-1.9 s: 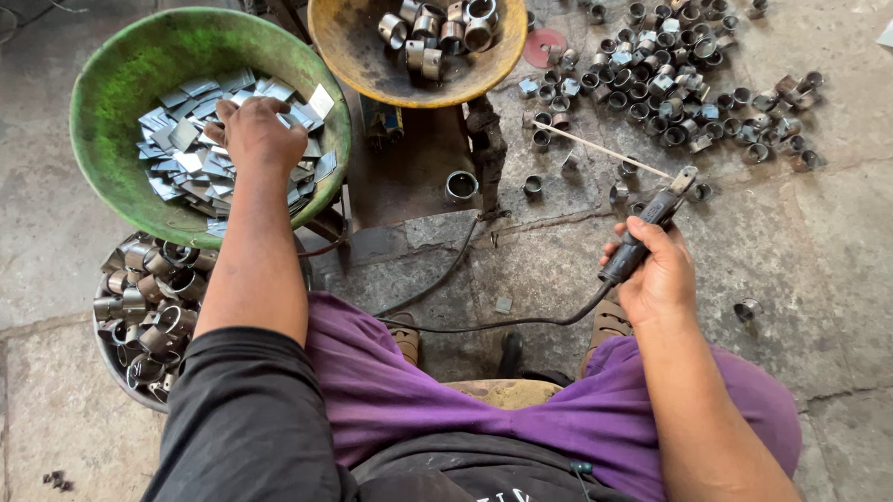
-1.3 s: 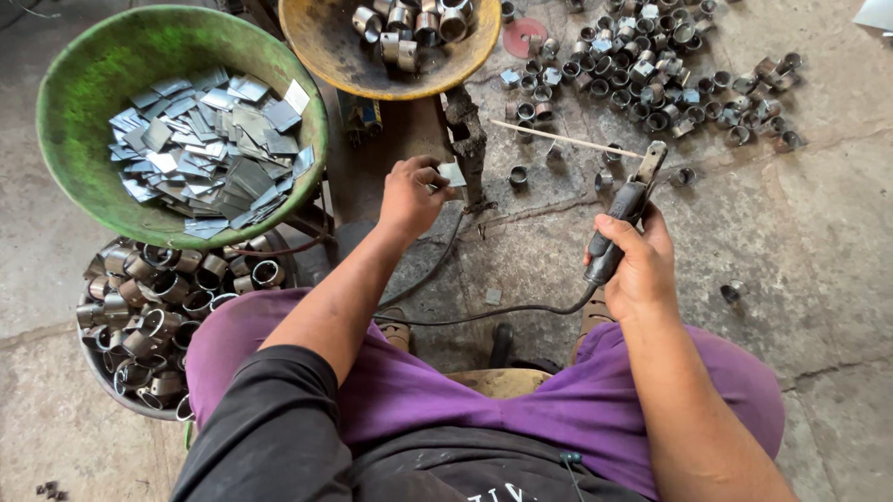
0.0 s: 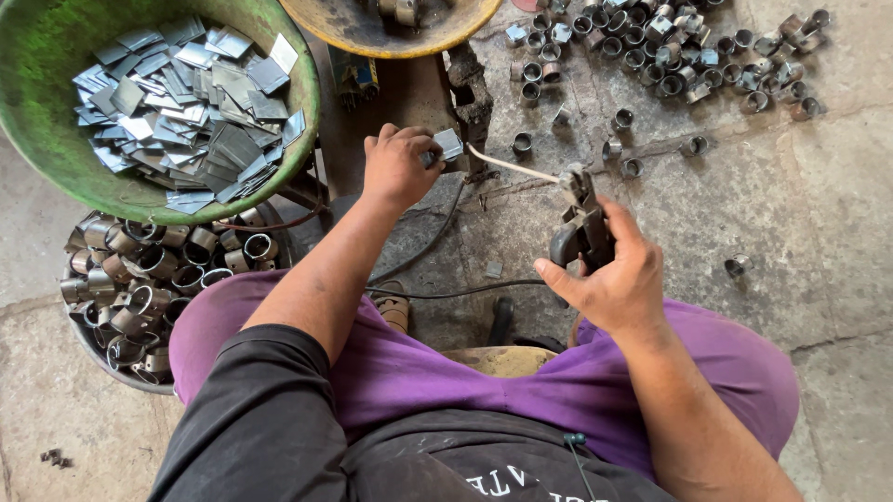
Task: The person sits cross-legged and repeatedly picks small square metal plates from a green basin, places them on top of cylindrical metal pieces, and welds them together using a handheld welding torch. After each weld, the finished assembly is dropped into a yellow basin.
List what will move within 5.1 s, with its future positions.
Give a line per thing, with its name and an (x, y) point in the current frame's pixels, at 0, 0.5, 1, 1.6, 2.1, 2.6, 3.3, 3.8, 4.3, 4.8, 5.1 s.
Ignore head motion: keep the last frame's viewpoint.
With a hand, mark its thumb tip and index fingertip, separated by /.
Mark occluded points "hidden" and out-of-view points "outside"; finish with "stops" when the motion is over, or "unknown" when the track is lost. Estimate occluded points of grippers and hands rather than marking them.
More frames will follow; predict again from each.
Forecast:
welding electrode holder with rod: (582, 226) (567, 229) (566, 231) (592, 213) (548, 230) (541, 230) (626, 206) (659, 210) (686, 218) (725, 219) (716, 216)
short metal cylinder: (446, 153) (446, 153) (446, 153) (446, 153) (446, 153) hidden hidden (455, 156) (471, 166) hidden hidden
small square metal plate: (446, 144) (446, 143) (445, 144) (443, 145) (443, 149) hidden hidden (454, 149) (470, 158) hidden hidden
left hand: (440, 166)/(435, 154) (439, 167)/(436, 156) (439, 170)/(430, 146) (429, 153)/(430, 133) (398, 97)/(392, 75) (400, 96)/(392, 75) (403, 103)/(396, 60) (459, 167)/(476, 110) (465, 188)/(486, 133) (459, 21)/outside (418, 38)/(405, 29)
right hand: (540, 259)/(582, 203) (530, 267)/(570, 206) (526, 267)/(565, 206) (548, 242)/(589, 202) (506, 262)/(545, 207) (502, 264)/(540, 208) (589, 215)/(626, 173) (673, 189)/(664, 182) (707, 195)/(695, 184) (762, 194)/(739, 192) (751, 195)/(730, 189)

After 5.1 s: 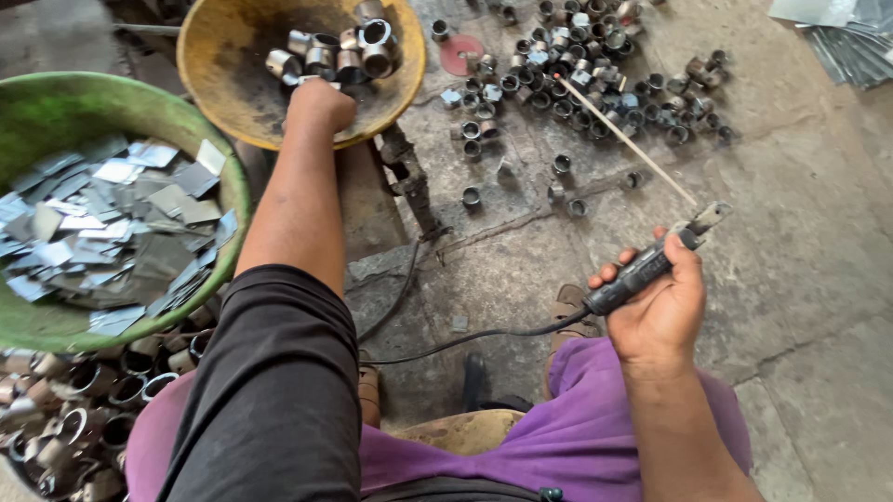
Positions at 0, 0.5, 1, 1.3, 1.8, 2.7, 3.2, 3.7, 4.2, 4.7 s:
welding electrode holder with rod: (650, 262) (640, 263) (611, 267) (610, 265) (596, 271) (577, 271) (555, 295) (529, 309) (514, 313) (513, 313)
short metal cylinder: (318, 86) (347, 71) (373, 229) (381, 243) stops
left hand: (340, 107)/(325, 98) (350, 93)/(355, 65) (361, 250)/(373, 242) (320, 237)/(323, 224) (195, 222)/(189, 209) (360, 252)/(351, 236) (380, 249)/(362, 218) (382, 250)/(366, 220) (383, 250)/(371, 234) (383, 251)/(372, 235)
right hand: (677, 241)/(659, 233) (664, 242)/(647, 234) (620, 242)/(610, 240) (609, 244)/(607, 239) (593, 250)/(597, 243) (558, 268)/(573, 247) (519, 330)/(551, 284) (497, 347)/(521, 288) (476, 355)/(510, 289) (478, 351)/(513, 286)

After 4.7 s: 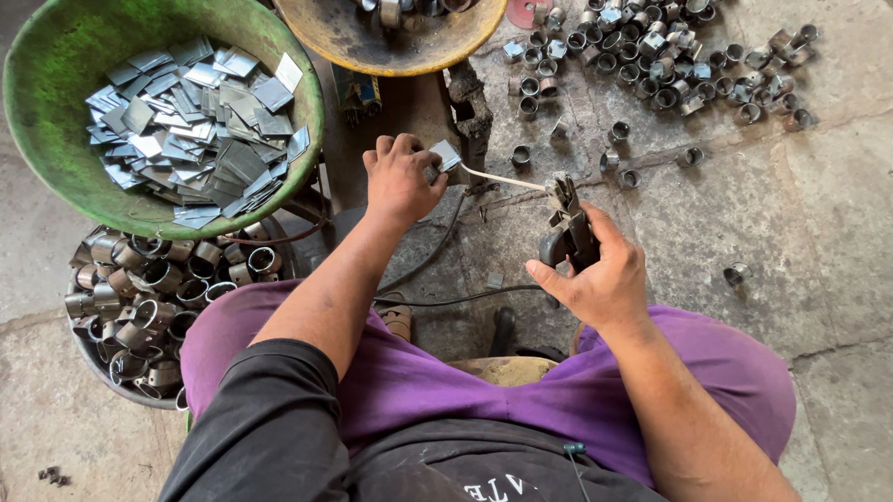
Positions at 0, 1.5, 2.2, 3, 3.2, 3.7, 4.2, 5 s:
welding electrode holder with rod: (568, 230) (572, 225) (584, 199) (575, 230) (568, 232) (563, 229) stops
left hand: (442, 179)/(434, 163) (443, 181)/(435, 164) (442, 180)/(437, 164) (442, 180)/(434, 167) (442, 180)/(435, 166) (442, 182)/(435, 165) (434, 185)/(433, 168) (417, 138)/(416, 119)
right hand: (529, 261)/(570, 207) (533, 254)/(565, 212) (544, 206)/(574, 196) (539, 257)/(571, 210) (530, 257)/(566, 209) (526, 254)/(560, 208) (526, 253)/(559, 211) (524, 247)/(553, 214)

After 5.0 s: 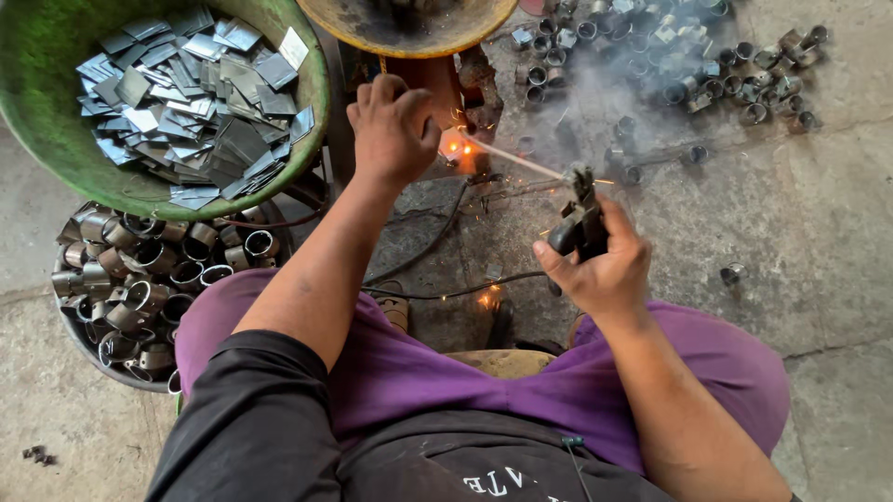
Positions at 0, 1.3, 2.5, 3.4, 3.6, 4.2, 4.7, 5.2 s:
welding electrode holder with rod: (580, 220) (552, 226) (687, 215) (707, 216) (704, 214) (693, 218) (623, 219) (621, 219)
short metal cylinder: hidden hidden outside outside outside (486, 10) (452, 158) (442, 172)
left hand: (430, 123)/(429, 103) (427, 111)/(420, 87) (457, 171)/(477, 115) outside outside (472, 23)/(471, 3) (442, 172)/(452, 169) (427, 189)/(440, 183)
right hand: (539, 241)/(570, 209) (514, 254)/(543, 213) (721, 184)/(700, 191) (734, 196)/(717, 200) (726, 195)/(710, 199) (707, 199)/(700, 203) (596, 203)/(620, 200) (586, 215)/(614, 207)

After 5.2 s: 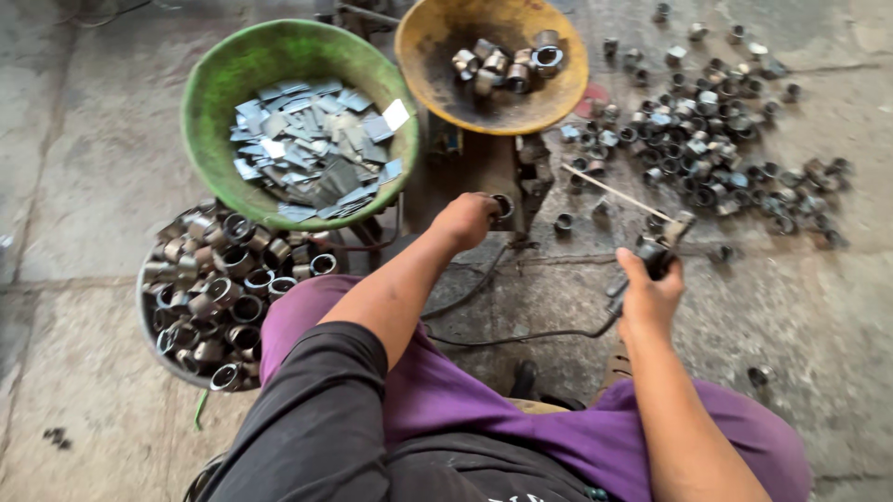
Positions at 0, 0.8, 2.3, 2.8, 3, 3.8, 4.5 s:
welding electrode holder with rod: (653, 258) (652, 261) (653, 262) (649, 261) (649, 258) (650, 261) (617, 263)
small square metal plate: hidden (391, 168) (395, 169) (427, 146) (494, 182) (501, 188) (502, 189)
left hand: (485, 219)/(496, 217) (384, 188)/(405, 158) (394, 182)/(390, 165) (422, 162)/(416, 147) (483, 199)/(478, 184) (493, 208)/(489, 174) (495, 206)/(492, 196)
right hand: (623, 251)/(648, 248) (630, 253)/(653, 244) (631, 252)/(654, 239) (628, 255)/(650, 241) (626, 252)/(649, 238) (622, 264)/(645, 242) (578, 279)/(618, 252)

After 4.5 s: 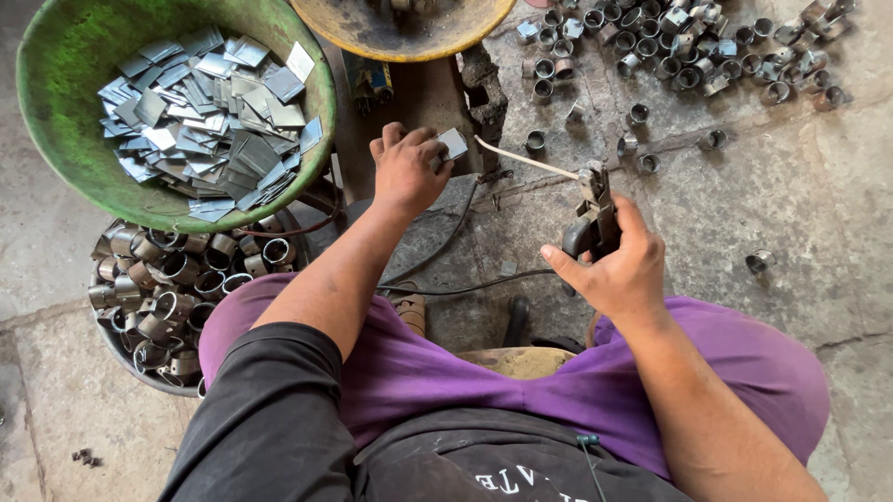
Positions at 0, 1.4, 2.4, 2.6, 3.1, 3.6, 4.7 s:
welding electrode holder with rod: (590, 220) (576, 223) (574, 222) (573, 222) (574, 221) (574, 215) (548, 219)
left hand: (448, 164)/(443, 152) (450, 163)/(445, 153) (449, 165)/(444, 152) (444, 168)/(439, 153) (442, 164)/(445, 143) (412, 120)/(412, 85) (407, 89)/(391, 49)
right hand: (547, 247)/(590, 206) (536, 256)/(577, 205) (532, 251)/(574, 200) (532, 251)/(573, 201) (535, 251)/(572, 202) (528, 237)/(579, 187) (509, 248)/(552, 196)

